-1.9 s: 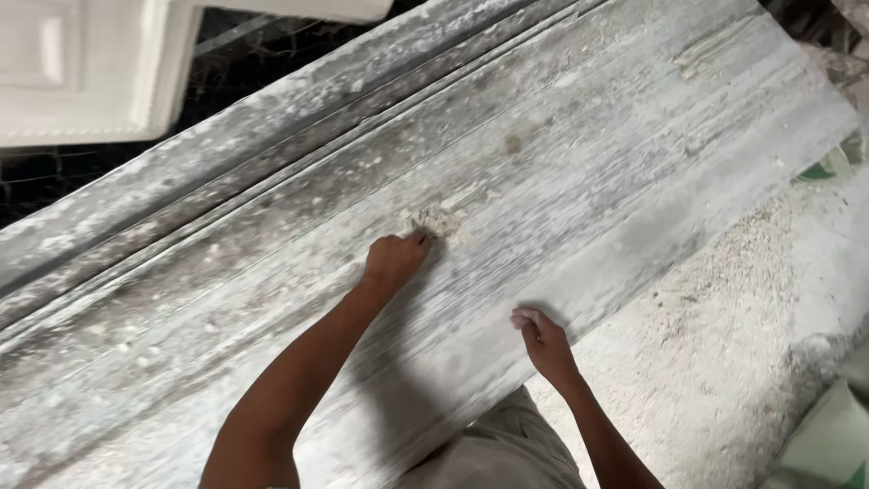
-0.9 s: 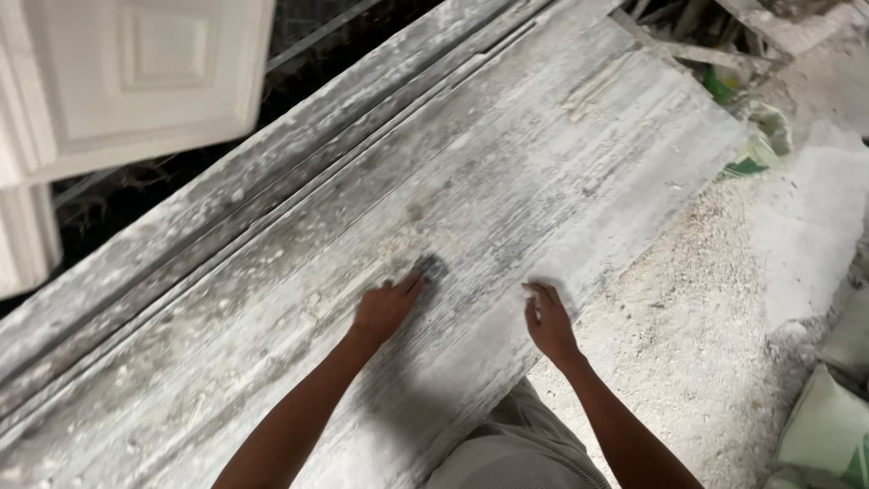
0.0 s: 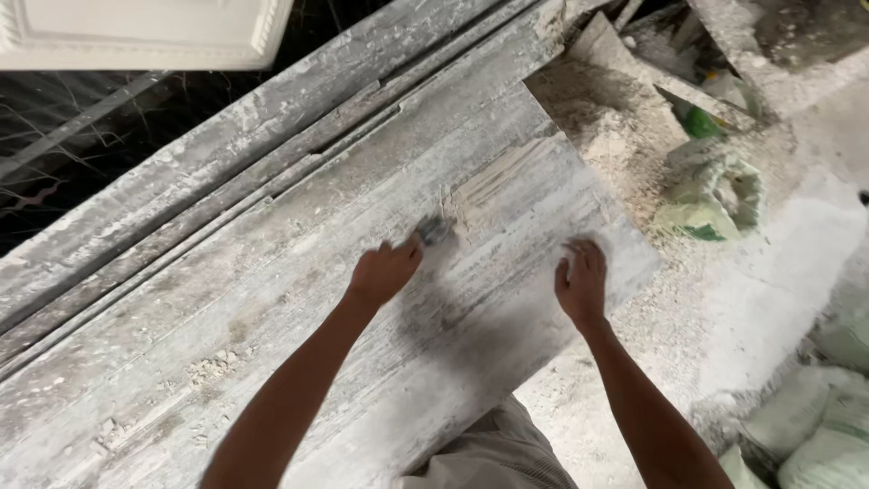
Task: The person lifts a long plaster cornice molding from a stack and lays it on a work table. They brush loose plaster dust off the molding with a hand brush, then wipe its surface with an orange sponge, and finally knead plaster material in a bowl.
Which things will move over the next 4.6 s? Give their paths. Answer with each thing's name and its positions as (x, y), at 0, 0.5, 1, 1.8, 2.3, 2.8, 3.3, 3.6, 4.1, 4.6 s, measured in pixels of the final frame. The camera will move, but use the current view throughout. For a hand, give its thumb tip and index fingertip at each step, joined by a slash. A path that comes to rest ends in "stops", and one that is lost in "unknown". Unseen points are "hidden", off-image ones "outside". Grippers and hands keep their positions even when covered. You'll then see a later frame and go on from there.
metal putty knife with purple handle: (421, 240) (474, 213) (474, 187) (511, 161) (548, 159) (458, 306) (395, 341) (501, 269) (566, 215) (578, 228)
left hand: (400, 264)/(412, 247) (460, 236)/(470, 221) (463, 205)/(473, 192) (492, 190)/(505, 173) (528, 181)/(544, 160) (435, 335)/(455, 313) (363, 367)/(389, 345) (484, 291)/(499, 267) (556, 240)/(562, 224) (579, 245)/(572, 236)
right hand: (566, 261)/(566, 247) (567, 249)/(571, 230) (561, 251)/(569, 232) (555, 256)/(567, 235) (558, 253)/(568, 233) (572, 257)/(577, 237) (597, 254)/(601, 240) (591, 251)/(598, 233) (586, 251)/(598, 234) (586, 244)/(604, 227)

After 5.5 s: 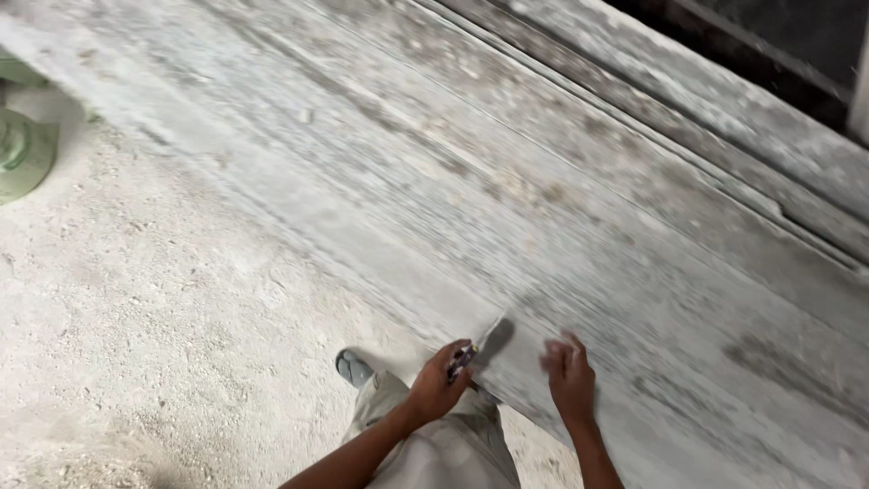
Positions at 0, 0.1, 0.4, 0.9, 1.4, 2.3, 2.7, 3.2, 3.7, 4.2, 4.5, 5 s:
metal putty knife with purple handle: (474, 350) (416, 334) (257, 305) (153, 298) (48, 98) outside outside outside outside stops
left hand: (467, 370)/(466, 342) (420, 355)/(417, 327) (275, 327)/(271, 307) (168, 299)/(177, 300) (57, 125)/(96, 132) outside outside outside outside outside outside outside
right hand: (556, 350)/(563, 334) (523, 342)/(525, 337) (450, 288)/(448, 286) (295, 189)/(298, 194) (104, 114)/(107, 119) outside/(130, 16) outside outside outside outside (172, 37)/(197, 49) (187, 49)/(210, 40)

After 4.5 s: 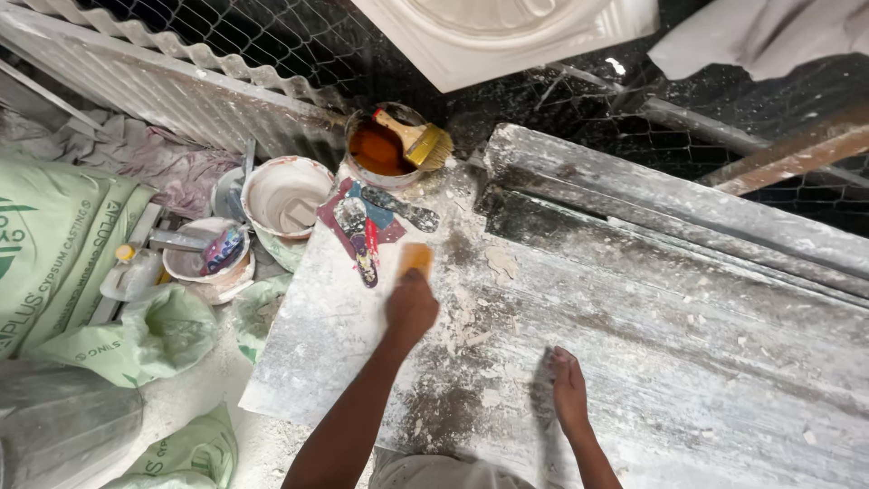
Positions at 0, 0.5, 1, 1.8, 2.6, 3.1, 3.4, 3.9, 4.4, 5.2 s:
flat orange plastic scraper: (414, 269) (464, 242) (476, 254) (405, 306) (441, 365) (377, 391) (525, 423) (513, 397) (504, 389) (547, 353)
left hand: (424, 296)/(414, 280) (445, 264)/(445, 254) (440, 274)/(448, 263) (387, 303)/(385, 283) (430, 353)/(425, 332) (354, 373)/(355, 361) (503, 425)/(505, 390) (491, 372)/(486, 364) (480, 365)/(460, 340) (521, 340)/(517, 326)
right hand: (562, 359)/(556, 348) (589, 370)/(606, 352) (585, 372)/(601, 356) (590, 371)/(606, 352) (588, 368)/(603, 348) (669, 462)/(672, 443) (657, 478)/(665, 458) (669, 482)/(686, 459) (633, 433)/(638, 408) (681, 427)/(693, 407)

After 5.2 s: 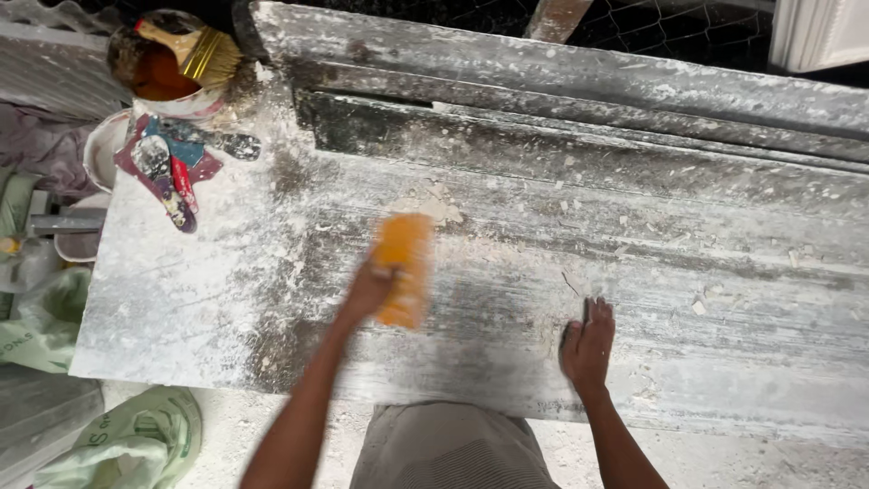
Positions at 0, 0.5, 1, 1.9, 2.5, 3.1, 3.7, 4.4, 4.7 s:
flat orange plastic scraper: (403, 269) (515, 272) (510, 234) (605, 235) (634, 286) (615, 358) (576, 414) (746, 394) (804, 347)
left hand: (398, 261)/(395, 248) (501, 263)/(501, 236) (511, 234)/(503, 218) (593, 241)/(586, 229) (623, 281)/(608, 259) (620, 390)/(616, 353) (592, 397)/(609, 387) (776, 402)/(775, 401) (767, 361)/(769, 352)
right hand: (572, 321)/(587, 298) (578, 327)/(592, 306) (576, 325)/(591, 304) (688, 315)/(698, 290) (703, 313)/(706, 290) (702, 393)/(713, 372) (721, 436)/(747, 431) (845, 434)/(849, 422) (850, 396)/(839, 396)

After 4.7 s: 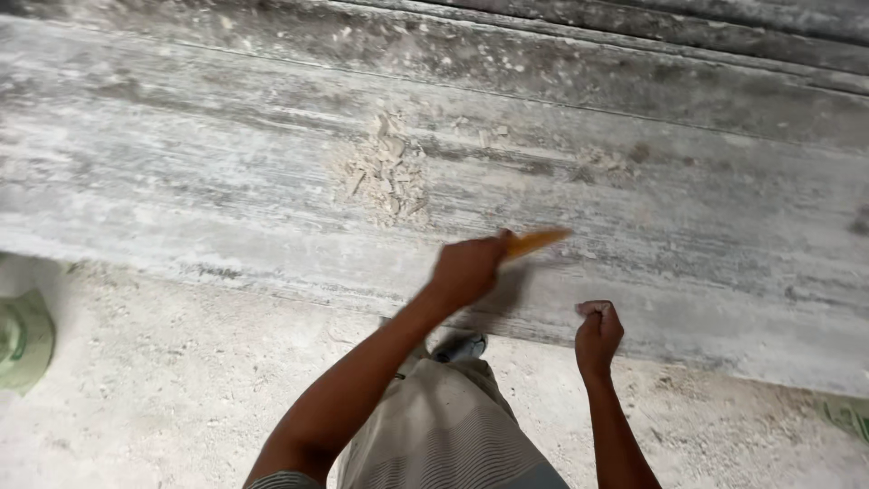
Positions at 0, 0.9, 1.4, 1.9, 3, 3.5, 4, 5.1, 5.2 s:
flat orange plastic scraper: (523, 246) (224, 226) (274, 202) (378, 191) (510, 155) (435, 148) (502, 177) (435, 258) (462, 251)
left hand: (484, 260)/(489, 252) (237, 215)/(231, 204) (274, 203)/(269, 196) (366, 184)/(357, 168) (525, 147)/(513, 141) (470, 147)/(459, 129) (499, 183)/(494, 164) (428, 258)/(422, 251) (452, 254)/(444, 244)
right hand: (596, 312)/(585, 311) (551, 255)/(553, 241) (547, 234)/(552, 219) (549, 224)/(554, 209) (617, 264)/(625, 254) (677, 297)/(675, 287) (689, 251)/(691, 234) (702, 322)/(713, 306) (692, 313)/(700, 298)

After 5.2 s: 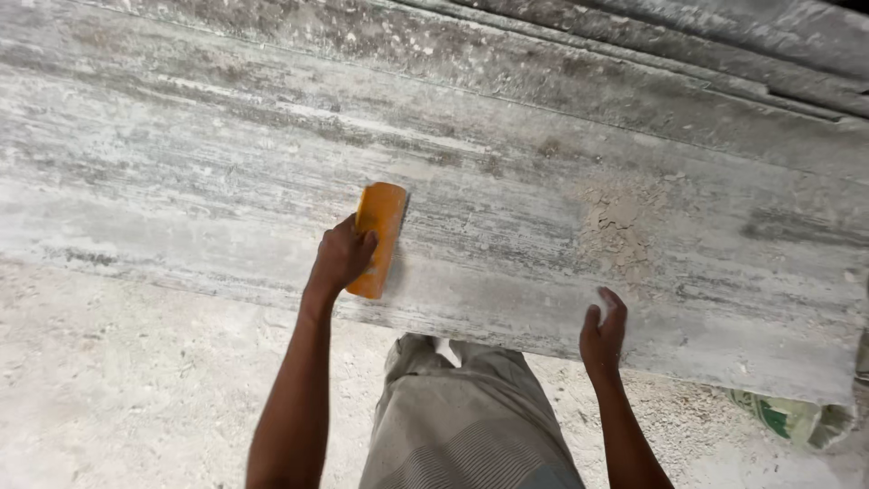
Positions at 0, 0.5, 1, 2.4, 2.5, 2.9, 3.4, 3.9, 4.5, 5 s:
flat orange plastic scraper: (376, 240) (480, 268) (434, 307) (581, 252) (491, 227) (697, 277) (556, 176) (583, 157) (787, 210) (826, 270)
left hand: (364, 243)/(358, 233) (471, 266)/(466, 255) (472, 313)/(479, 313) (582, 265)/(579, 244) (509, 239)/(501, 224) (686, 259)/(679, 247) (581, 174)/(565, 173) (615, 173)/(590, 172) (792, 205)/(783, 199) (830, 256)/(814, 261)
right hand: (597, 308)/(607, 293) (595, 316)/(597, 302) (642, 403)/(640, 391) (726, 308)/(742, 287) (722, 308)/(738, 288) (733, 310)/(753, 291) (772, 315)/(793, 302) (827, 314)/(846, 307) (823, 310)/(827, 305) (845, 311)/(841, 301)

